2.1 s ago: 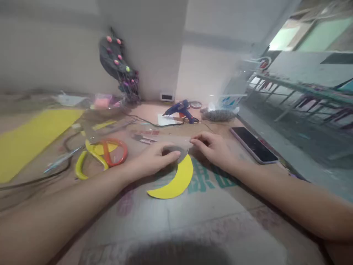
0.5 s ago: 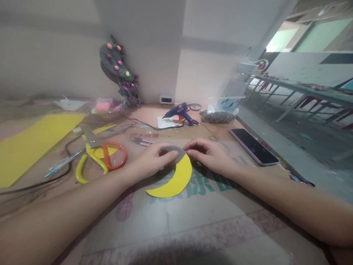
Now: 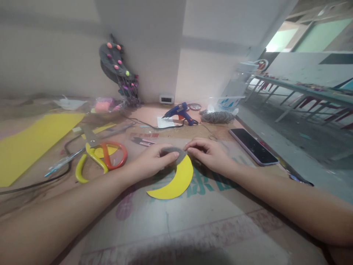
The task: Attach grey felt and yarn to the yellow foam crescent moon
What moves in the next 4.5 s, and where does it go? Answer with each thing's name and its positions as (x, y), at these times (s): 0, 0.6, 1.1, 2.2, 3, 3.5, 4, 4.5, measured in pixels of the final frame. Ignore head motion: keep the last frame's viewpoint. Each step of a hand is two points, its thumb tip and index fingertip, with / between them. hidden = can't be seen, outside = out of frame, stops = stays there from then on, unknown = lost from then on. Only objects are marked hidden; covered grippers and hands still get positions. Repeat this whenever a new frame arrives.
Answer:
yellow foam crescent moon with grey tip: (182, 177) (179, 175) (179, 175) (181, 175) (182, 176) (181, 172) (178, 172) (178, 169)
right hand: (189, 149)/(185, 151) (186, 151)/(192, 160) (192, 138)/(188, 143) (187, 152)/(188, 157) (187, 152)/(188, 157) (188, 150)/(187, 154) (189, 148)/(191, 156) (190, 150)/(192, 160)

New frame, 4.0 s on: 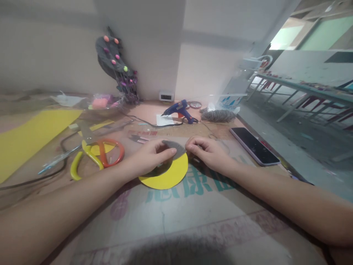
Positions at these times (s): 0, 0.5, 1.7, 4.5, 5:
blue hot glue gun: (179, 109) (179, 109) (179, 109) (209, 139) (209, 137)
left hand: (177, 151)/(174, 156) (175, 148)/(171, 155) (176, 145)/(177, 145) unknown
right hand: (187, 146)/(190, 155) (189, 148)/(190, 159) (198, 124)/(195, 120) (198, 147)/(200, 147) (199, 143)/(202, 147)

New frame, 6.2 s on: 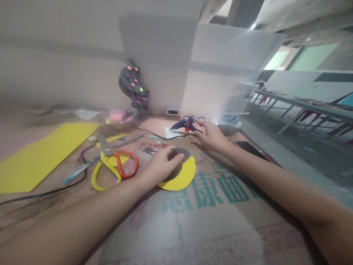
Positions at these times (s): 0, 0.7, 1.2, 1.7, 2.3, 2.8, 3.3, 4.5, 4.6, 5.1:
yellow foam crescent moon with grey tip: (186, 173) (185, 173) (187, 178) (189, 175) (187, 168) (199, 151) (197, 145) (197, 149) stops
left hand: (184, 155)/(184, 155) (185, 156)/(183, 156) (186, 160)/(186, 161) (187, 157)/(184, 160) (184, 150)/(179, 155) (181, 149)/(177, 160) (182, 151)/(179, 157) (179, 148)/(173, 158) stops
right hand: (193, 132)/(194, 126) (193, 160)/(189, 154) (194, 156)/(196, 158) (198, 150)/(194, 148) (194, 160)/(198, 164) (205, 160)/(206, 164) (194, 168)/(195, 163) (209, 140)/(209, 140) (212, 137)/(211, 137) (199, 135)/(195, 129)

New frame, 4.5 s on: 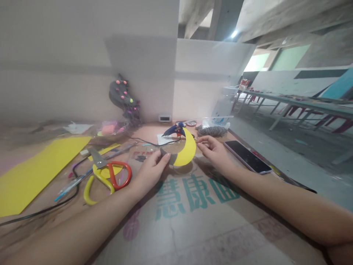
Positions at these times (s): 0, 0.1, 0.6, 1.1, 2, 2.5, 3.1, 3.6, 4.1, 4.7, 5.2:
yellow foam crescent moon with grey tip: (188, 152) (188, 152) (189, 154) (189, 154) (181, 151) stops
blue hot glue gun: (176, 130) (176, 130) (177, 129) (181, 123) (201, 163) stops
right hand: (198, 143)/(198, 142) (200, 140)/(199, 140) (189, 139)/(186, 133) (177, 131)/(180, 129) (194, 174)/(197, 173) (193, 173)/(199, 172) (193, 174)/(199, 172) (192, 174)/(197, 171) (191, 173)/(199, 172) (192, 171)/(193, 167) (193, 170)/(191, 163)

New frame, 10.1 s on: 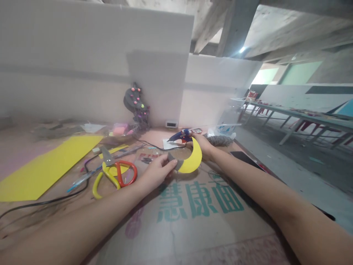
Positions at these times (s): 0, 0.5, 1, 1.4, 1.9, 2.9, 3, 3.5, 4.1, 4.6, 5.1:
yellow foam crescent moon with grey tip: (194, 160) (193, 160) (188, 154) (186, 156) (186, 161) (189, 170) (190, 170) (191, 175) (186, 178) (189, 181) (191, 176)
left hand: (178, 160)/(171, 167) (179, 161)/(173, 167) (174, 158)/(169, 164) (173, 159)/(170, 159) (180, 165)/(180, 165) (185, 178)/(179, 174) (185, 180)/(179, 175) (185, 178)/(181, 173) (178, 166)/(181, 165) (179, 168)/(182, 168) (177, 164)/(179, 163)

